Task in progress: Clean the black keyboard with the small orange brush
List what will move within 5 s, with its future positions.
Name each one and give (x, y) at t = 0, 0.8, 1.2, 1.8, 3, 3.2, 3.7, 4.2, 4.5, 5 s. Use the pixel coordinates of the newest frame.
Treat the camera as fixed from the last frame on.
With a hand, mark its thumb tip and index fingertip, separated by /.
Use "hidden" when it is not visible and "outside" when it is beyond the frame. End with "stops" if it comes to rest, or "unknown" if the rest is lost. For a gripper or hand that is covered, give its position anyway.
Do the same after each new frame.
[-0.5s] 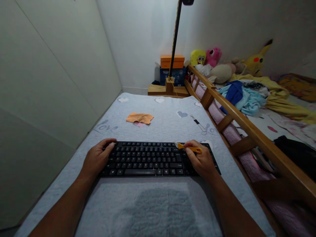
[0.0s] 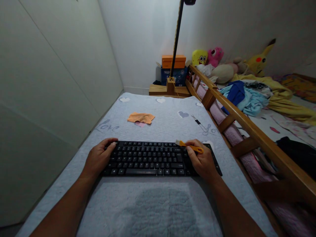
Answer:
small orange brush: (189, 147) (185, 148) (184, 147) (184, 151) (190, 153) (191, 150) (192, 155) (191, 155) (191, 154) (182, 157)
right hand: (189, 147)/(186, 147) (183, 148)/(180, 150) (184, 147)/(181, 148) (182, 149)/(180, 153) (190, 148)/(187, 155) (190, 147)/(187, 152) (191, 149)/(189, 157) (189, 151)/(189, 159) (190, 149)/(188, 157) (180, 158)/(178, 160)

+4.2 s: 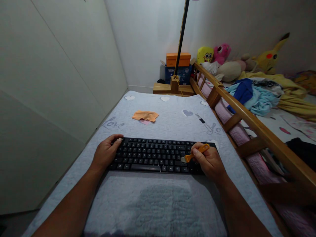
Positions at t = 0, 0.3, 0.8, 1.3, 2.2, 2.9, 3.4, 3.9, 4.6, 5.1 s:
small orange brush: (195, 153) (195, 152) (186, 155) (192, 157) (202, 145) (202, 151) (202, 157) (206, 168) (193, 160) (189, 149)
right hand: (193, 149)/(193, 157) (194, 147)/(193, 155) (184, 155)/(182, 158) (190, 157)/(189, 160) (199, 143)/(197, 147) (199, 146)/(198, 153) (198, 153)/(199, 160) (203, 160)/(203, 170) (190, 160)/(189, 163) (188, 150)/(184, 151)

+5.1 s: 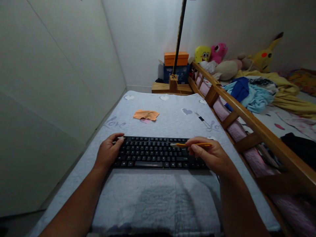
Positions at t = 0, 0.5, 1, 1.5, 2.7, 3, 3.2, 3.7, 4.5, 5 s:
small orange brush: (191, 145) (173, 164) (160, 169) (113, 126) (125, 139) (123, 138) (132, 140) (127, 139) (110, 131) (110, 134)
left hand: (124, 138)/(124, 136) (147, 163)/(151, 158) (151, 169)/(156, 172) (119, 124)/(118, 127) (128, 139)/(129, 142) (127, 138)/(130, 139) (136, 141)/(138, 140) (131, 139)/(132, 141) (115, 129)/(115, 130) (114, 131)/(114, 131)
right hand: (190, 146)/(185, 147) (176, 167)/(175, 172) (173, 175)/(165, 161) (225, 136)/(226, 134) (224, 138)/(225, 136) stops

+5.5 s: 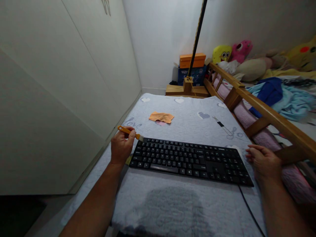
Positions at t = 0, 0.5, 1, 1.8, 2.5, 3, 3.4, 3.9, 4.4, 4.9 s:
small orange brush: (131, 133) (131, 135) (127, 133) (133, 134) (132, 136) (131, 138) (133, 136) (136, 136) stops
left hand: (134, 131)/(134, 131) (135, 134)/(135, 136) (131, 131)/(132, 132) (137, 132)/(136, 134) (136, 133)/(136, 138) (135, 135)/(134, 141) (137, 134)/(136, 137) (141, 134)/(141, 135) (142, 135)/(142, 137) (143, 137)/(143, 140)

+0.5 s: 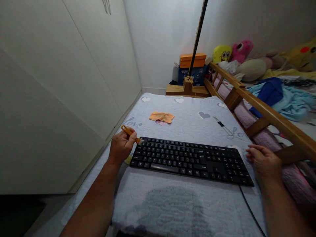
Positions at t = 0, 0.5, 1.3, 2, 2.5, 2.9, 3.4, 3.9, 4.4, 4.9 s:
small orange brush: (131, 134) (127, 133) (133, 134) (132, 135) (131, 138) (133, 135) (137, 136) (138, 136) (138, 138) (135, 135)
left hand: (135, 133)/(135, 136) (131, 131)/(132, 132) (138, 132)/(137, 133) (136, 133)/(136, 137) (135, 134)/(135, 140) (137, 133)/(136, 136) (141, 133)/(142, 134) (142, 135)/(142, 137) (143, 137)/(143, 140) (142, 133)/(140, 134)

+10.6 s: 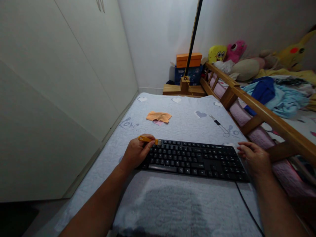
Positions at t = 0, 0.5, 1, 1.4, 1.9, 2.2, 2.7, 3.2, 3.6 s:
small orange brush: (150, 140) (148, 141) (154, 145) (138, 139) (149, 141) (162, 158) (165, 150) (151, 144) (147, 144)
left hand: (153, 141)/(155, 142) (152, 142)/(154, 143) (157, 146)/(160, 147) (142, 136)/(142, 140) (150, 143)/(154, 141) (160, 158)/(165, 155) (159, 152)/(158, 145) (135, 130)/(138, 129) (137, 129)/(139, 130)
right hand: (239, 145)/(238, 144) (239, 145)/(238, 144) (239, 145)/(238, 144) (239, 145)/(238, 144) (225, 145)/(223, 143) (167, 170)/(165, 160) (167, 153)/(161, 154) (153, 145)/(149, 146) (149, 145)/(144, 147)

